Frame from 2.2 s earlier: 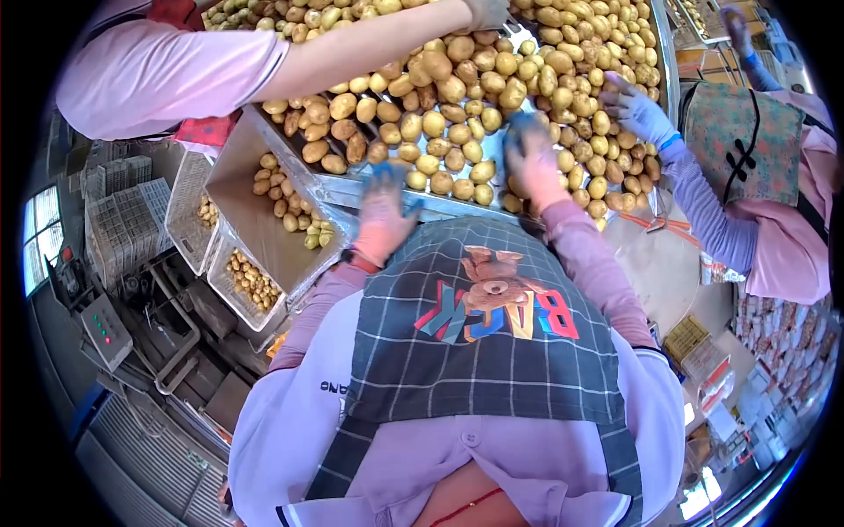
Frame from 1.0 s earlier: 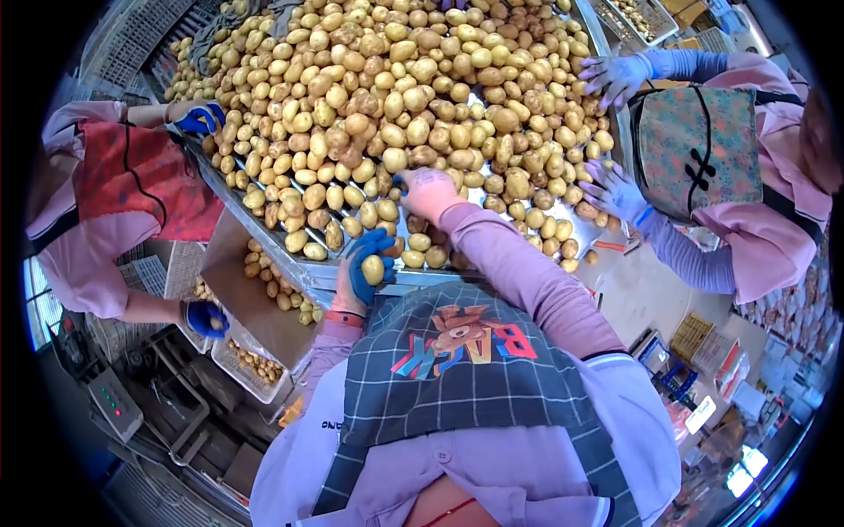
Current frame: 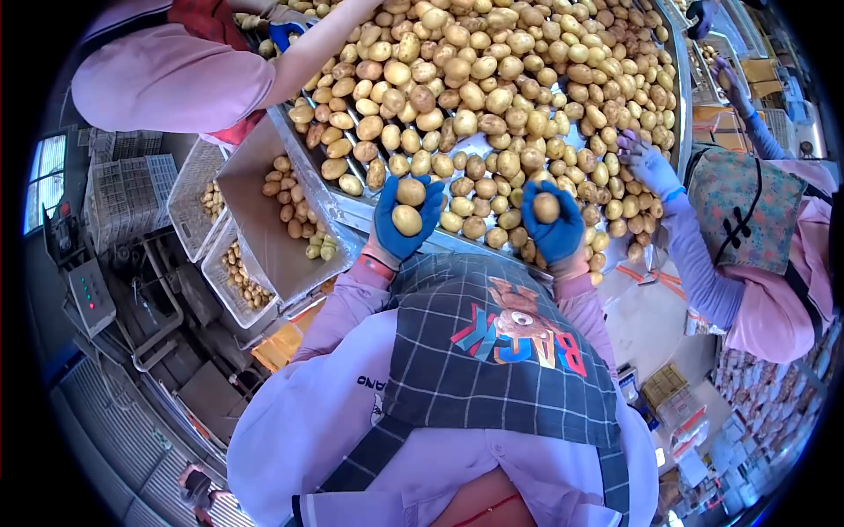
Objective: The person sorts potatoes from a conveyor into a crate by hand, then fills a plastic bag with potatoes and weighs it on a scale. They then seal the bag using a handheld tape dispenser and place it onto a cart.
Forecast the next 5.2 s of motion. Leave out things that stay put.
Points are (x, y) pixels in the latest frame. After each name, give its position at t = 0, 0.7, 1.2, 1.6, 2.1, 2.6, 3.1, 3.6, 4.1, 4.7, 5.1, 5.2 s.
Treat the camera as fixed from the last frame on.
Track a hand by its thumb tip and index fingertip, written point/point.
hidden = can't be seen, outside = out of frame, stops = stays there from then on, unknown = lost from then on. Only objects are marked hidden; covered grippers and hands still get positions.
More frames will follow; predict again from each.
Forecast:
handful of large round potatoes: (407, 208) (416, 214) (512, 195) (315, 202) hidden hidden hidden hidden hidden hidden hidden hidden
round brownish potato: (546, 207) (446, 211) (555, 205) hidden hidden hidden hidden hidden hidden hidden hidden hidden
handful of small yellow potatoes: hidden hidden hidden hidden hidden hidden hidden hidden (438, 210) (490, 221) (352, 243) (346, 254)
left hand: (400, 183)/(432, 180) (443, 227)/(438, 182) (519, 207)/(527, 178) (292, 195)/(316, 172) (429, 235)/(426, 201) (476, 172)/(472, 164) (367, 162)/(351, 152) (466, 216)/(469, 210) (446, 200)/(453, 182) (498, 229)/(507, 209) (346, 231)/(365, 215) (324, 240)/(343, 227)
right hand: (539, 204)/(542, 184) (476, 212)/(474, 183) (582, 199)/(553, 173) (617, 207)/(615, 196) (549, 225)/(552, 201) (504, 172)/(497, 159) (509, 172)/(506, 158) (503, 213)/(500, 201) (498, 218)/(498, 192) (493, 177)/(493, 156) (481, 188)/(475, 167) (407, 214)/(388, 198)

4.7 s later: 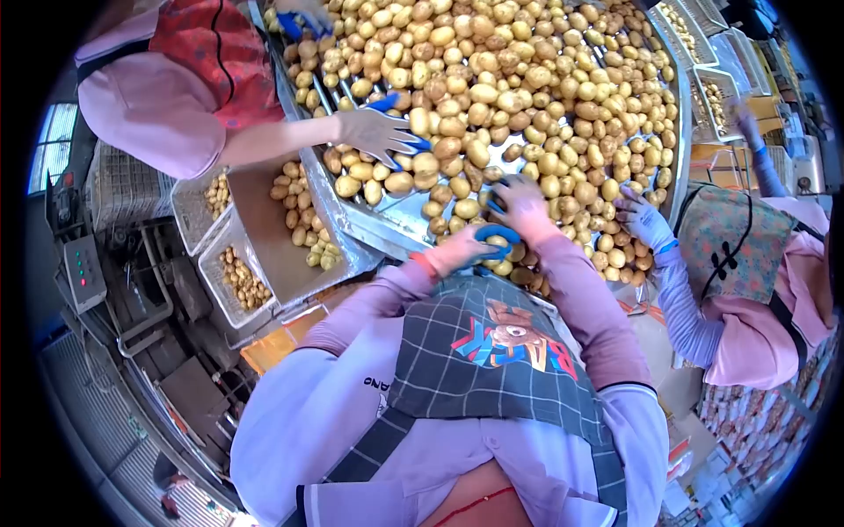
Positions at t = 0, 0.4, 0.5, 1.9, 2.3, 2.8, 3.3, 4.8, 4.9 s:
handful of small yellow potatoes: (493, 242) (362, 251) (354, 262) hidden hidden hidden hidden hidden hidden
left hand: (501, 250)/(510, 233) (358, 239)/(376, 226) (335, 245)/(354, 235) (425, 201)/(423, 182) (379, 157)/(380, 149) (419, 189)/(414, 171) (344, 124)/(341, 121) (318, 278)/(282, 278) (340, 242)/(303, 224)
right hand: (499, 202)/(500, 182) (488, 211)/(484, 191) (417, 229)/(400, 213) (536, 280)/(540, 258) (536, 270)/(542, 253) (538, 271)/(544, 254) (536, 272)/(542, 254) (408, 242)/(403, 215) (451, 262)/(442, 236)

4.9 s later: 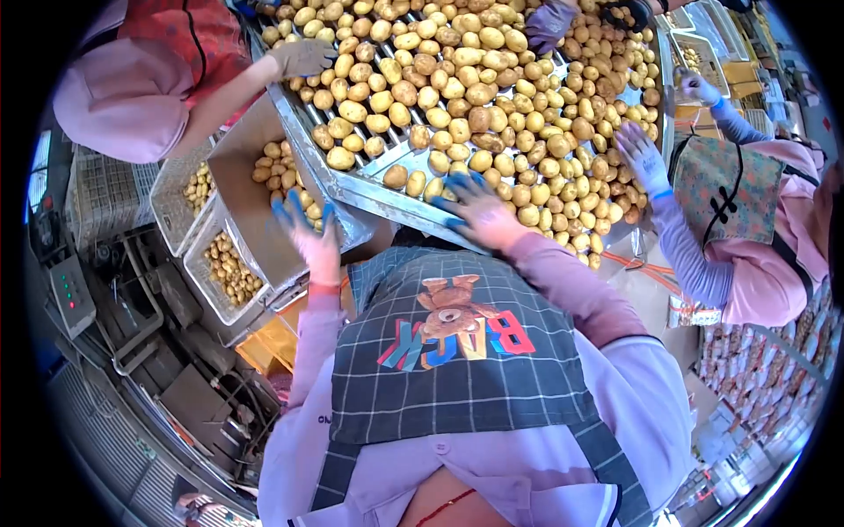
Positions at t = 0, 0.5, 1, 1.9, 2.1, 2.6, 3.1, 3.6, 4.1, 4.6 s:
pair of oblong blemished potatoes: hidden hidden hidden hidden hidden hidden (370, 161) (408, 171) (261, 203) (271, 190)
left hand: (331, 212)/(290, 197) (465, 216)/(474, 189) (471, 199)/(481, 162) (399, 196)/(381, 163) (466, 221)/(465, 191) (437, 132)/(421, 103) (356, 147)/(385, 139) (373, 146)/(419, 142) (228, 201)/(255, 176) (255, 192)/(268, 175)
right hand: (450, 221)/(439, 195) (533, 230)/(537, 206) (578, 229)/(583, 221) (562, 177)/(567, 166) (495, 177)/(493, 155) (537, 147)/(543, 132) (506, 160)/(516, 135) (503, 149)/(501, 138) (484, 166)/(478, 158) (497, 174)/(491, 168)

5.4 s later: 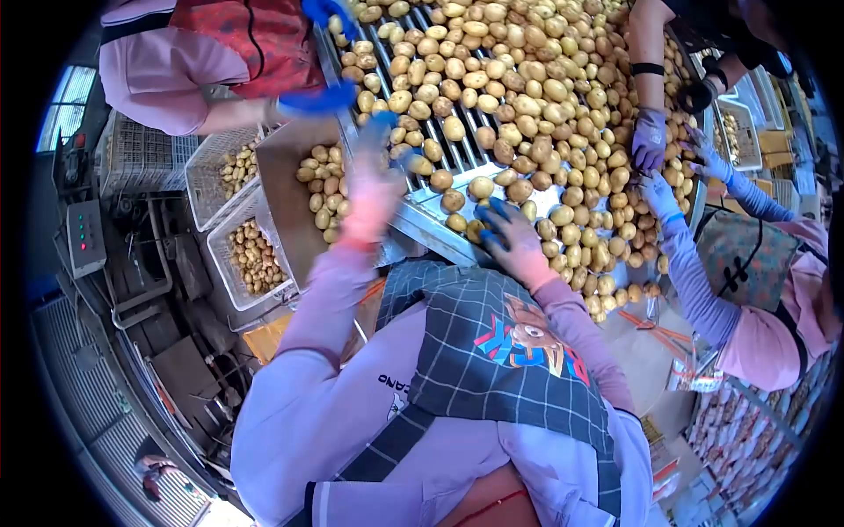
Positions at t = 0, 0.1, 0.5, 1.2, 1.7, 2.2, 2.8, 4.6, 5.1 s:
handful of small brownish potatoes: hidden hidden hidden hidden hidden hidden (437, 209) (500, 221) (506, 198)
left hand: (385, 171)/(371, 143) (476, 203)/(456, 170) (452, 171)/(435, 146) (416, 159)/(409, 155) (473, 247)/(488, 223) (378, 125)/(380, 116) (427, 184)/(454, 191) (519, 237)/(516, 217) (480, 171)/(513, 169)
right hand: (493, 237)/(491, 215) (496, 251)/(490, 226) (565, 219)/(583, 200) (552, 258)/(563, 229) (523, 247)/(516, 223) (546, 266)/(548, 243) (547, 213)/(555, 195) (578, 138)/(578, 130) (565, 182)/(555, 171)

